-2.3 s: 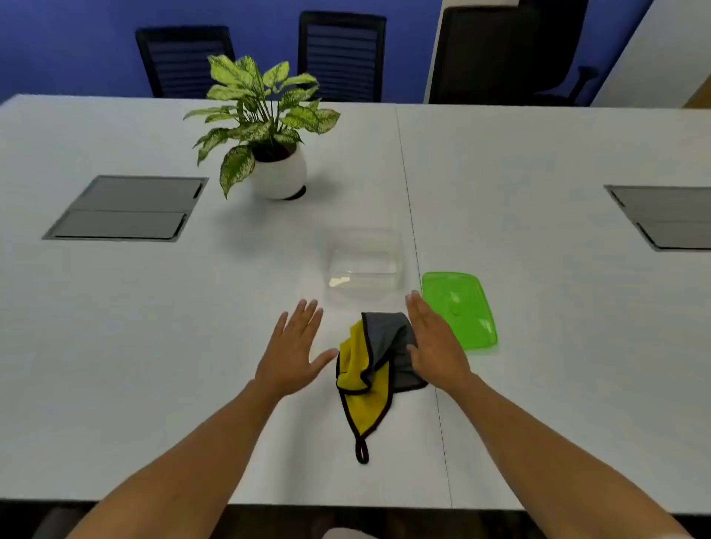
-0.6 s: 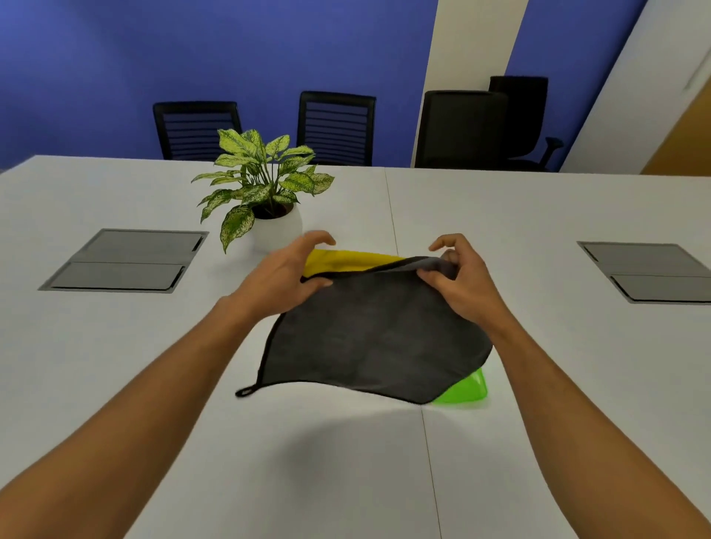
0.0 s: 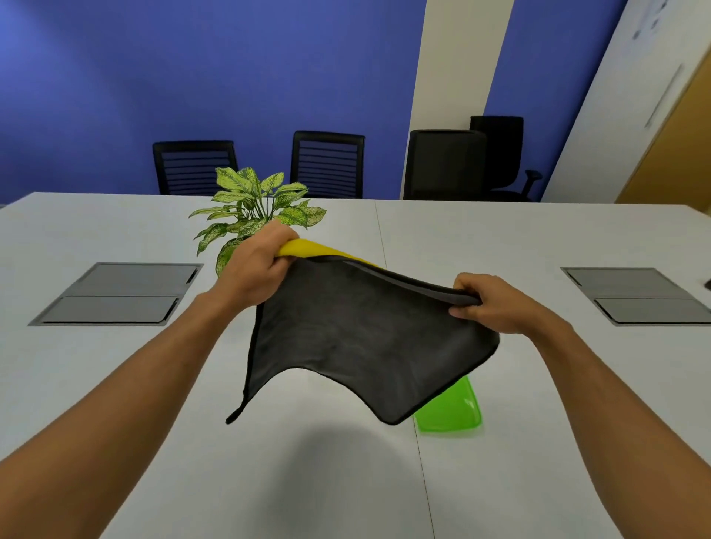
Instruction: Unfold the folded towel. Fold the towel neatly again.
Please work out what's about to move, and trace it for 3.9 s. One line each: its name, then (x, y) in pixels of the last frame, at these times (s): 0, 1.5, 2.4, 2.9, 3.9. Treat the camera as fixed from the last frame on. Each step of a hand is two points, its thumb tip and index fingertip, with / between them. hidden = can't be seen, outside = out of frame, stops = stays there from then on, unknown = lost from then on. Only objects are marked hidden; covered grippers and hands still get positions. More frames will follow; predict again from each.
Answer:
yellow and grey towel: (369, 329) (366, 310) (360, 321) (371, 305) (371, 310)
left hand: (293, 250)/(295, 250) (321, 235)/(320, 251) (386, 241)/(383, 241) (383, 269)/(387, 240) (356, 238)/(346, 229)
right hand: (452, 309)/(459, 306) (413, 238)/(413, 251) (392, 219)/(380, 241) (398, 224)/(384, 218) (448, 227)/(435, 219)

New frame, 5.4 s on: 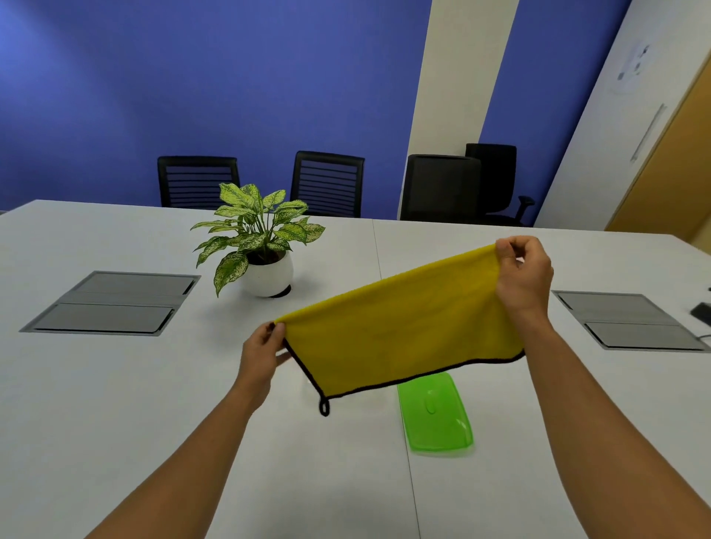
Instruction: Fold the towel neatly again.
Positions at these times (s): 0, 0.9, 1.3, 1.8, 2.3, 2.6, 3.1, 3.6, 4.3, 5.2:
yellow and grey towel: (402, 325) (363, 332) (367, 361) (366, 352) (368, 355) (375, 351) (385, 333) (360, 334) (369, 334) (348, 340)
left hand: (280, 324)/(292, 327) (320, 283)/(315, 284) (373, 288)/(369, 275) (368, 289)/(367, 265) (372, 301)/(369, 274) (370, 317)/(377, 272) (351, 324)/(344, 316) (335, 273)/(325, 273) (337, 294)/(313, 282) (306, 320)/(313, 312)
right hand: (504, 238)/(502, 244) (418, 287)/(424, 289) (373, 284)/(373, 279) (371, 279)/(376, 277) (375, 280)/(376, 277) (375, 290)/(376, 277) (412, 281)/(407, 268) (412, 297)/(424, 277) (405, 314)/(403, 308) (399, 337)/(392, 319)

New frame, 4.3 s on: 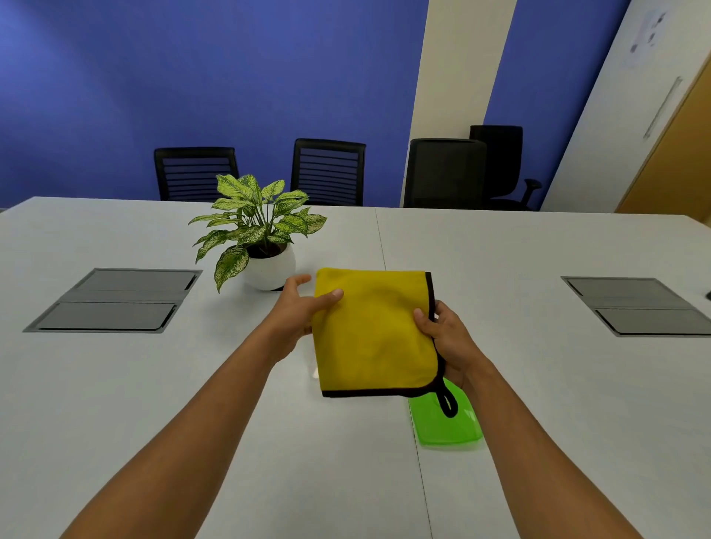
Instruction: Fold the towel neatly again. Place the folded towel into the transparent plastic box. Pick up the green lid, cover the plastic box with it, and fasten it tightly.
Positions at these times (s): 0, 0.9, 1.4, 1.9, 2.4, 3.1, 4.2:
yellow and grey towel: (375, 331) (353, 338) (352, 331) (349, 317) (349, 332) (347, 346) (343, 343)
left hand: (341, 291)/(315, 277) (309, 318)/(316, 309) (302, 321)/(311, 320) (325, 319)/(326, 312) (318, 344)/(324, 331) (319, 349)/(323, 343) (306, 338)/(304, 337)
right hand: (413, 309)/(410, 302) (407, 333)/(399, 315) (406, 329)/(397, 319) (385, 325)/(380, 311) (376, 333)/(369, 327) (375, 342)/(368, 343) (432, 394)/(465, 392)

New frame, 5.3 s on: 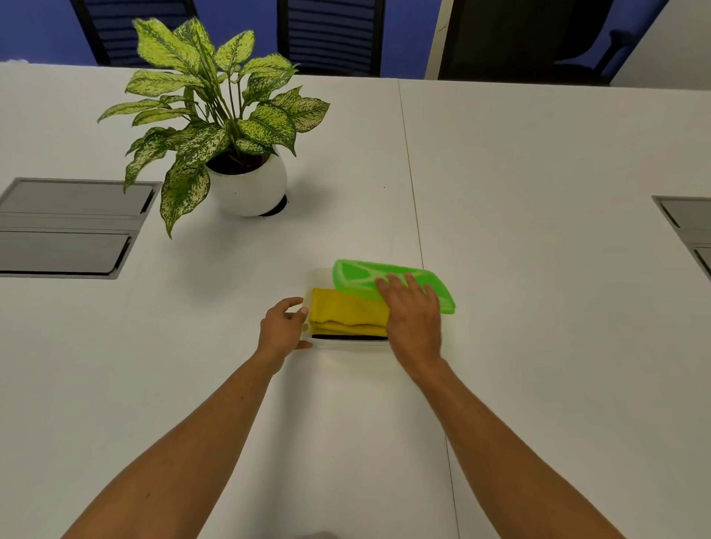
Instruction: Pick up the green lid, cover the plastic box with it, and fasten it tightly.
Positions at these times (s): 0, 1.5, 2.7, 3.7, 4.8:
green plastic lid: (393, 286) (362, 304) stops
left hand: (305, 308)/(303, 301) (313, 310)/(307, 306) (325, 291)/(317, 277) (319, 284)/(316, 270) (309, 297)/(309, 319)
right hand: (403, 310)/(384, 282) (414, 300)/(426, 298) (407, 294)/(416, 272) (406, 290)/(415, 273) (417, 300)/(415, 313)

